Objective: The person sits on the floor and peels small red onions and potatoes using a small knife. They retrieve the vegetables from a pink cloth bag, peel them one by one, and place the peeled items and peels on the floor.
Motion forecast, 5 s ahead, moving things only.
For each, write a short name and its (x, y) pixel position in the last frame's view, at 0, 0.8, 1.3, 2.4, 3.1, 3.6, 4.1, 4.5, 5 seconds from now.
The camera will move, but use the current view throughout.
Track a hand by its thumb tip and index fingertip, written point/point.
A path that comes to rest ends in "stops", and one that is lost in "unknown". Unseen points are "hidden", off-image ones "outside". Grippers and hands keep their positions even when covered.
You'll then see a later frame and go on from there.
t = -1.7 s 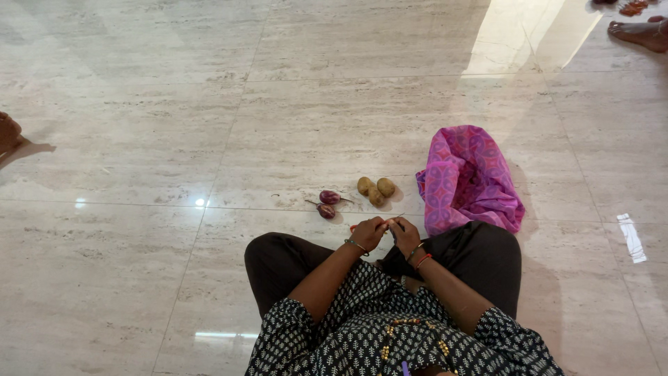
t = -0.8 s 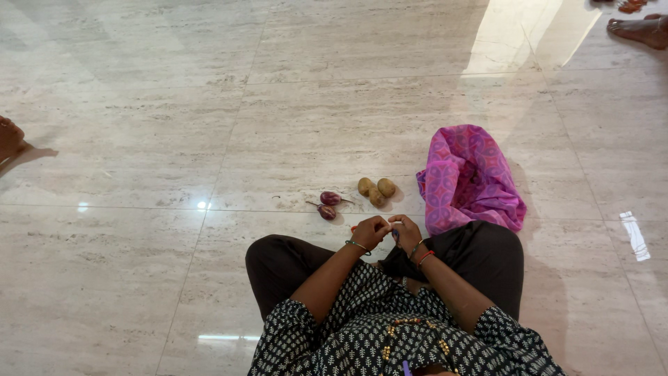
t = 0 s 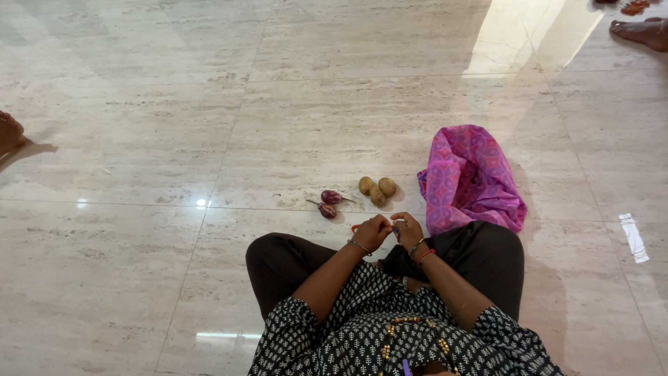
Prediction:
small knife with dark blue handle: (397, 231) (423, 212) (398, 223) (391, 223) (388, 215) (389, 221) stops
red chili pepper: (390, 226) (383, 215) (386, 225) (385, 222) (381, 212) stops
left hand: (391, 229)/(386, 226) (381, 216)/(380, 219) (389, 228)/(382, 226) (388, 221)/(385, 221) (383, 211)/(380, 213) (386, 214)/(382, 213) (385, 217)/(381, 215) (379, 211)/(374, 211) (382, 217)/(378, 218)
right hand: (394, 221)/(391, 217) (411, 208)/(411, 201) (389, 218)/(385, 221) (394, 218)/(391, 218) (384, 219)/(387, 215) (383, 221)/(389, 218) (382, 224)/(388, 220) stops

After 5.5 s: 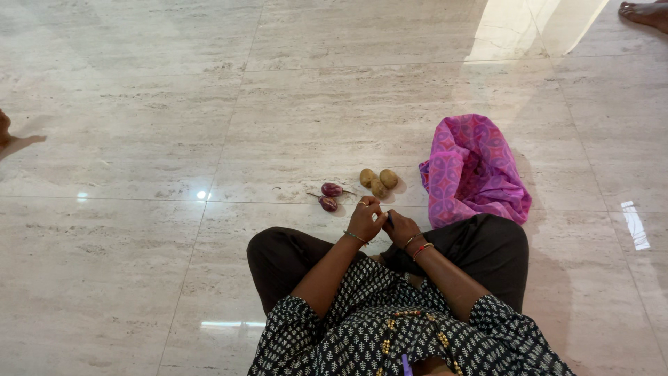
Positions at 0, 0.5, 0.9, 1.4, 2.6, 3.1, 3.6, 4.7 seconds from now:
left hand: (386, 214)/(379, 215) (389, 216)/(383, 216) (388, 213)/(383, 212) (384, 211)/(380, 209) (378, 201)/(374, 205) (378, 201)/(371, 208) (378, 207)/(373, 207) (385, 219)/(382, 212)

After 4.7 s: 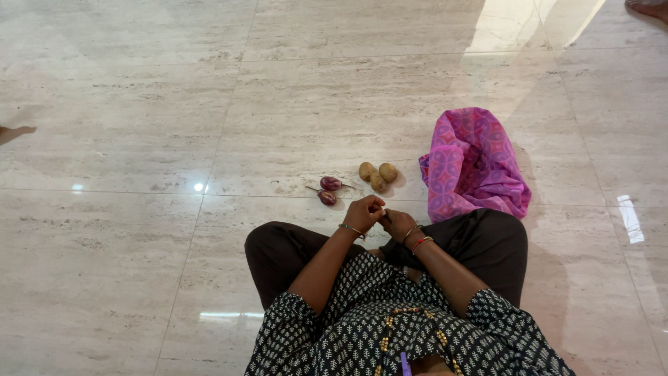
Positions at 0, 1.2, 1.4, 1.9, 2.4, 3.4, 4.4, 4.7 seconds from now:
small knife with dark blue handle: (387, 217) (391, 212) (403, 205) hidden hidden hidden (385, 219) (385, 229)
red chili pepper: (380, 212) (381, 213) (371, 243) stops
left hand: (383, 213)/(381, 206) (366, 198)/(365, 194) (368, 210)/(370, 205) (378, 222)/(378, 217) (390, 228)/(383, 220) (393, 225)/(387, 220) (379, 212)/(380, 210) (381, 219)/(378, 220)
right hand: (378, 218)/(383, 219) (380, 217)/(392, 216) (396, 212)/(395, 207) (472, 182)/(467, 177) (440, 178)/(441, 181) (454, 170)/(461, 172) (383, 218)/(383, 210) (386, 227)/(382, 220)

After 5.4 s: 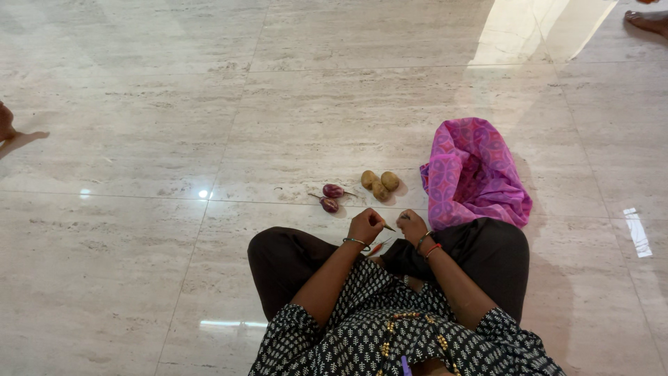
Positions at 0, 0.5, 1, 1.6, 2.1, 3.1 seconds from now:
green chili pepper: (387, 227) (385, 221) (391, 222) (381, 217) (379, 216) (374, 213)
left hand: (383, 223)/(378, 221) (386, 220)/(380, 218) (389, 223)/(383, 224) (381, 213)/(376, 214) (378, 214)/(375, 210) (376, 212)/(371, 207)

